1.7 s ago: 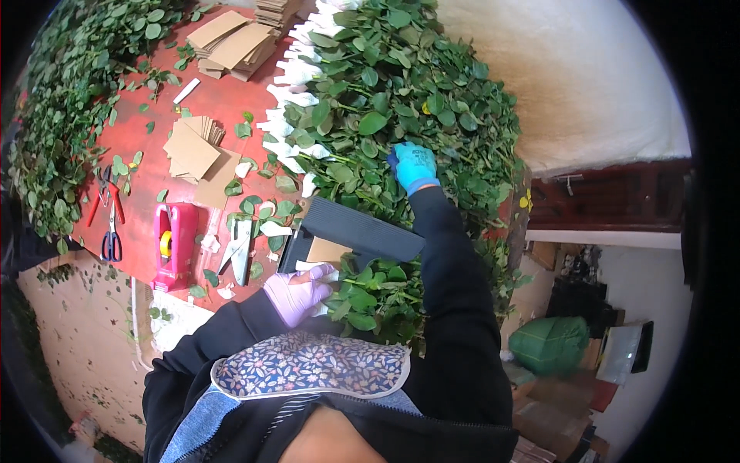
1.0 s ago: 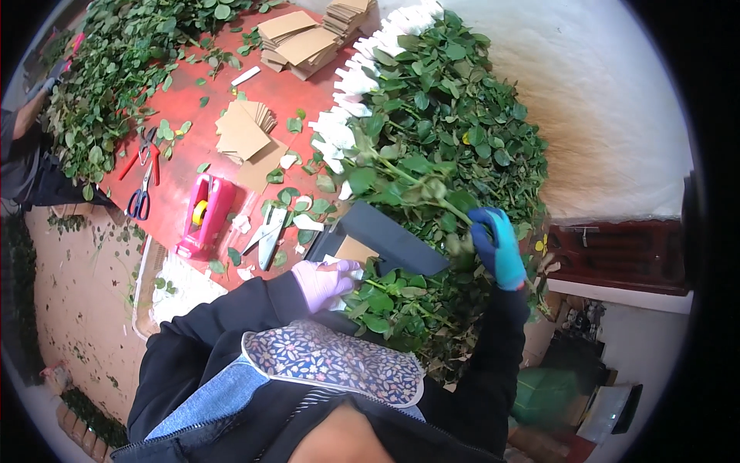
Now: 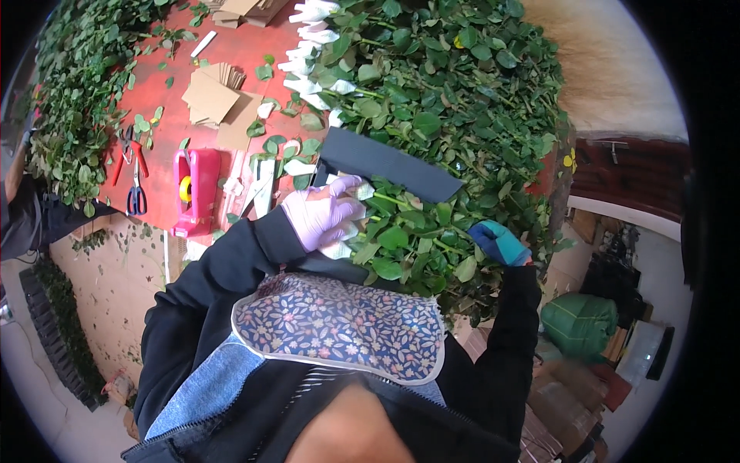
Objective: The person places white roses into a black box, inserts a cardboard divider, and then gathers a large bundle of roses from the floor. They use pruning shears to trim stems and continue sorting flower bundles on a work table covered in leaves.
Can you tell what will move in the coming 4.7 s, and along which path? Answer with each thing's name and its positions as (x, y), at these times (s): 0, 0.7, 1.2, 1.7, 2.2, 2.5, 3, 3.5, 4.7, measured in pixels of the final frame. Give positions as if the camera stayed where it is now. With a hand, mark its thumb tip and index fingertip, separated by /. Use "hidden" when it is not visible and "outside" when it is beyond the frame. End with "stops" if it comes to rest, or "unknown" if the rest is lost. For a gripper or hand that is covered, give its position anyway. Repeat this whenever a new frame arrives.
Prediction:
long-stemmed pale rose: (399, 104) (399, 104) (410, 107) (396, 60) (401, 50) (406, 41) (449, 124) (427, 208) (378, 198)
white mesh bud sleeve: (341, 87) (341, 87) (341, 87) hidden hidden hidden (352, 97) (365, 181) (344, 183)
white mesh bud sleeve: (358, 190) (356, 198) hidden hidden hidden hidden hidden hidden (341, 207)
left hand: (342, 232)/(361, 211) (343, 237)/(366, 216) (354, 229)/(372, 210) (359, 231)/(375, 215) (363, 222)/(376, 206) (361, 222)/(375, 199) (355, 235)/(374, 210) (344, 227)/(359, 204) (322, 206)/(326, 185)
right hand: (476, 237)/(472, 231) (485, 234)/(485, 229) (424, 96)/(421, 83) (468, 80)/(452, 61) (465, 76)/(447, 58) (471, 73)/(457, 53) (520, 175)/(518, 149) (495, 239)/(488, 209) (377, 207)/(379, 195)

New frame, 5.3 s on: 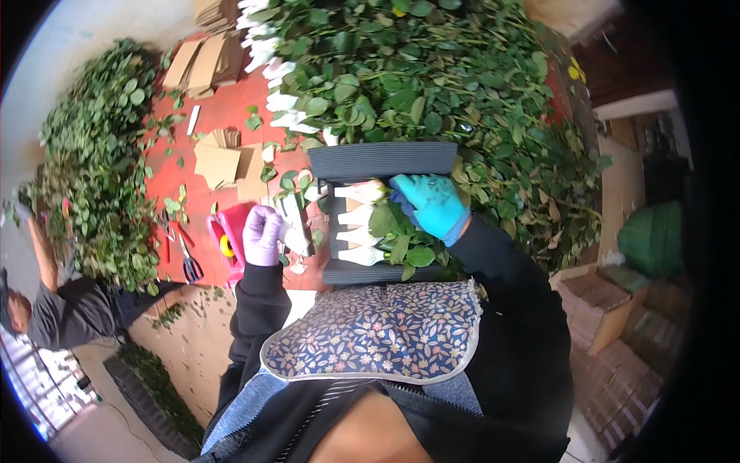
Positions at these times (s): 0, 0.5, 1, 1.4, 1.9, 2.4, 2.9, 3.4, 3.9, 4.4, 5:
long-stemmed pale rose: (379, 215) (379, 215) (379, 215) (361, 216) (366, 218) (385, 210) stops
white mesh bud sleeve: (356, 192) (368, 194) (307, 225) hidden hidden hidden hidden hidden hidden hidden hidden
white mesh bud sleeve: (356, 215) (356, 215) (356, 215) (362, 215) (287, 225) hidden hidden hidden hidden hidden hidden
white mesh bud sleeve: (358, 236) (358, 236) (358, 236) (358, 236) (358, 236) (334, 227) hidden hidden hidden hidden hidden
white mesh bud sleeve: (362, 256) (362, 256) (362, 256) (362, 256) (362, 256) (362, 256) (364, 253) (293, 272) hidden hidden hidden
left hand: (274, 211)/(270, 217) (347, 193)/(358, 196) (282, 206)/(289, 205) (356, 219)/(347, 216) (282, 227)/(278, 230) (318, 229)/(313, 236) (348, 258)/(347, 242) (280, 281)/(274, 280) (357, 264)/(371, 255) (350, 270)/(370, 261) (365, 256)/(372, 240)
right hand: (403, 204)/(395, 186) (404, 195)/(398, 180) (405, 203)/(402, 185) (400, 211)/(395, 198) (396, 224)/(387, 205) (406, 231)/(401, 221) (403, 257)/(401, 248) (397, 252)/(404, 248) (398, 253)/(404, 248) (392, 240)/(392, 234) (396, 232)/(402, 224)

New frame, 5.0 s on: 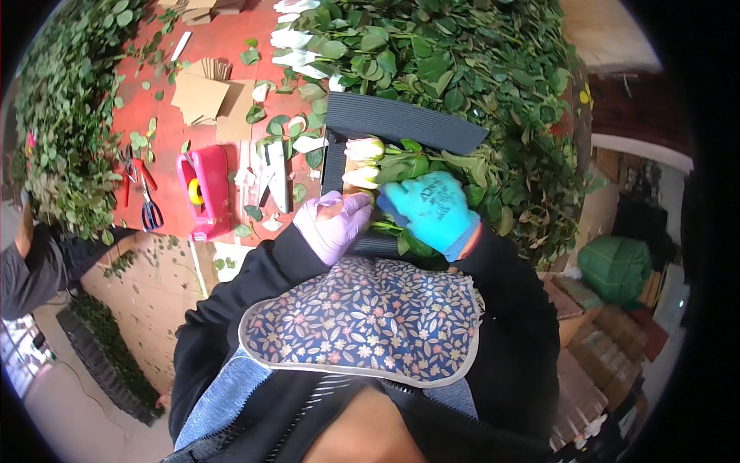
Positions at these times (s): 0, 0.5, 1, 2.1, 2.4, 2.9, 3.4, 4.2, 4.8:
long-stemmed pale rose: (387, 178) (380, 185) hidden hidden hidden (368, 147) stops
long-stemmed pale rose: (399, 150) (399, 150) (397, 148) (386, 150) (385, 154) (384, 143) (352, 135) stops
brown cardboard divider: (200, 96) (200, 96) (200, 96) (200, 96) (200, 96) (200, 96) (208, 96) (355, 170) (395, 131)
left hand: (356, 223)/(366, 208) (360, 219)/(368, 206) (376, 200)/(382, 196) (358, 192)/(370, 166) (340, 199)/(360, 168) (234, 163)/(236, 147) (207, 96)/(159, 95) (365, 238)/(369, 200) (328, 157)/(323, 150)
right hand: (392, 203)/(399, 196) (397, 194)/(402, 185) (396, 181)/(396, 157) (388, 179)/(382, 169) (378, 174)/(377, 170) (379, 162)/(381, 151) (402, 195)/(397, 168) (374, 172)/(364, 177) (411, 130)/(406, 142)

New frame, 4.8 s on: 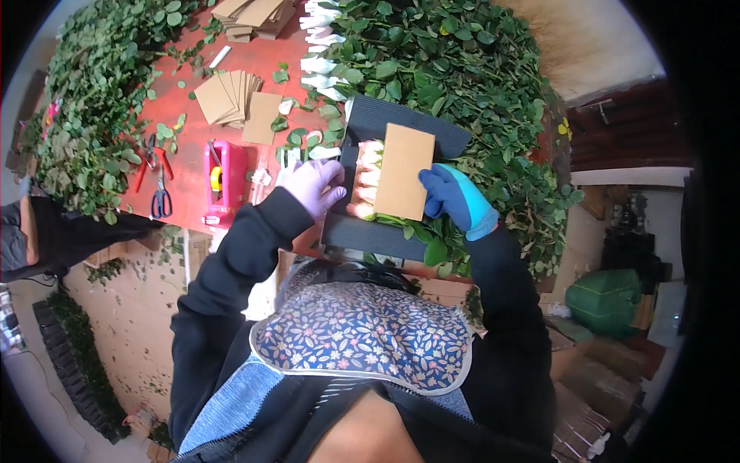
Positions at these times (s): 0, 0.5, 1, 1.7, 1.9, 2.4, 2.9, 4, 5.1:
brown cardboard divider: (405, 171) (417, 192) (266, 221) (337, 230) (334, 230) (321, 226) (321, 222) (318, 226) (339, 217)
left hand: (341, 189)/(337, 181) (336, 166)/(346, 156) (267, 178)/(293, 188) (342, 200)/(356, 200) (335, 200)/(350, 197) (327, 184)/(349, 191) (326, 176)/(346, 187) (324, 184)/(344, 190) (362, 185)/(372, 203)
right hand: (419, 171)/(413, 183) (432, 198)/(428, 208) (412, 204)/(414, 186) (409, 216)/(417, 209) (404, 215)/(410, 210) (401, 220)/(404, 214) (395, 221)/(403, 217) (394, 220)/(397, 211) (387, 231)/(386, 217)

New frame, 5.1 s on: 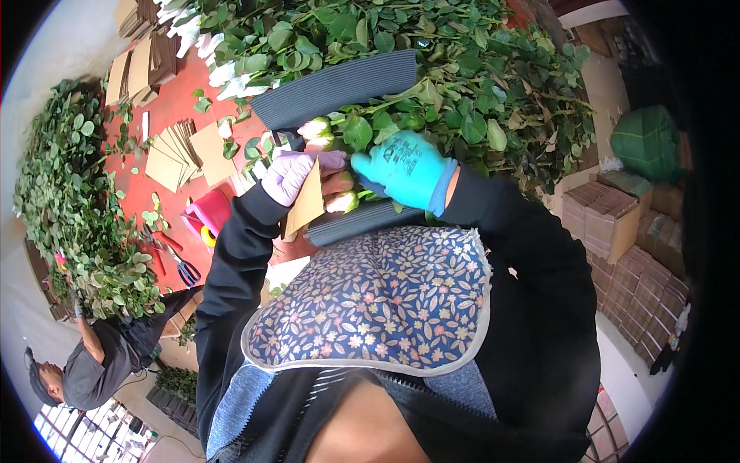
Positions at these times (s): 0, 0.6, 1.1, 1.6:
brown cardboard divider: (305, 203) (308, 226) (305, 222) (313, 228)
left hand: (312, 156)/(339, 162) (319, 201)/(336, 196) (318, 194)/(334, 191) (331, 199)/(343, 195)
right hand: (372, 179)/(365, 165) (368, 180)/(370, 177) (366, 188)/(366, 186) (350, 147)/(356, 144)

